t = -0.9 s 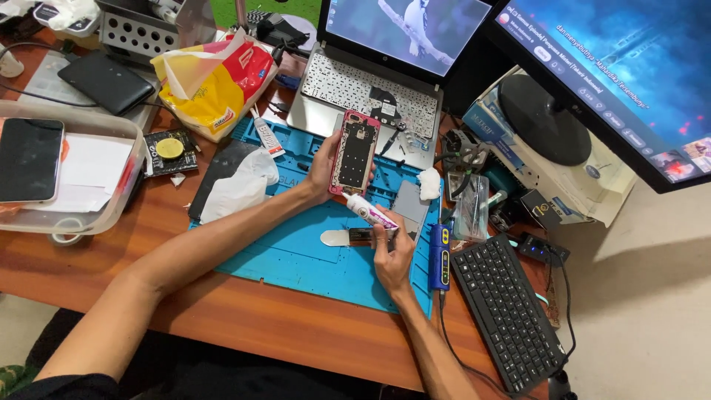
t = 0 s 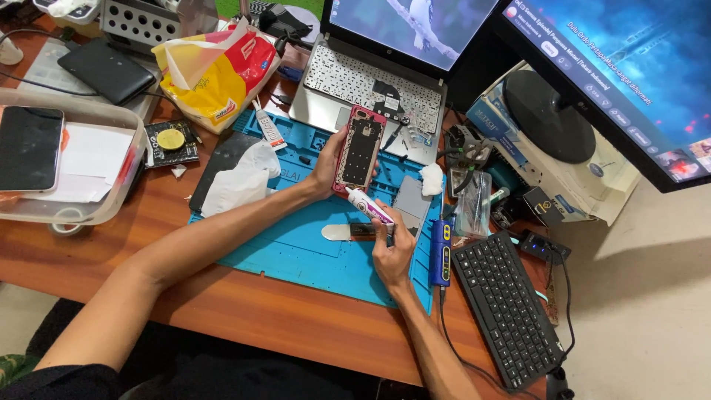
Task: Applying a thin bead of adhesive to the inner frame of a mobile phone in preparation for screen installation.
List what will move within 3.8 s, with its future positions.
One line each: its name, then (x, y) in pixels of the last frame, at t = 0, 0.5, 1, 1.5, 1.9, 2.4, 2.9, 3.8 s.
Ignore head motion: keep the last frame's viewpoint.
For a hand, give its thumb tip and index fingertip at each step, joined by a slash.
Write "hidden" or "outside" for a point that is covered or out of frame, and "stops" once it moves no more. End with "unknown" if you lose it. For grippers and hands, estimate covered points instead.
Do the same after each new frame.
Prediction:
white and purple glue tube: (372, 208) (370, 211) (375, 212) (378, 211) (382, 213) (385, 213) (390, 211) (392, 210)
right hand: (376, 219)/(376, 204) (375, 221)/(375, 209) (379, 220)/(379, 209) (382, 221)/(382, 211) (385, 220)/(384, 211) (392, 218)/(389, 210) (396, 218)/(393, 211) (397, 218)/(398, 208)

